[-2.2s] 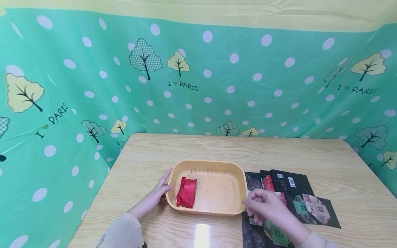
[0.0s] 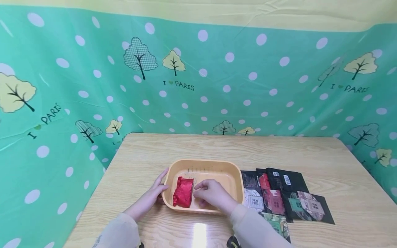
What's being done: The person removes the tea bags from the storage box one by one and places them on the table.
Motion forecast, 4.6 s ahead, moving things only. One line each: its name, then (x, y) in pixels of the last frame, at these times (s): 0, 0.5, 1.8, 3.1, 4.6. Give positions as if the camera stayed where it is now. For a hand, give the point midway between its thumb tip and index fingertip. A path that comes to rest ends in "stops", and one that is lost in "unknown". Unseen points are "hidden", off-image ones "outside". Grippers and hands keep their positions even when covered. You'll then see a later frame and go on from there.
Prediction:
shiny red tea bag: (183, 192) (181, 193) (179, 190) (198, 178) (249, 187)
right hand: (190, 195) (184, 196) (183, 195) (203, 183) (257, 192)

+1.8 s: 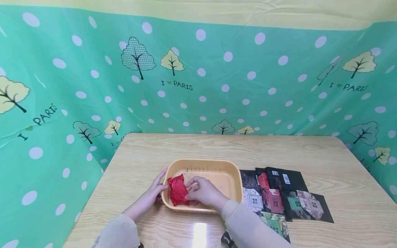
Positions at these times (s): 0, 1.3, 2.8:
shiny red tea bag: (178, 190) (197, 178) (248, 186)
right hand: (183, 195) (202, 183) (256, 192)

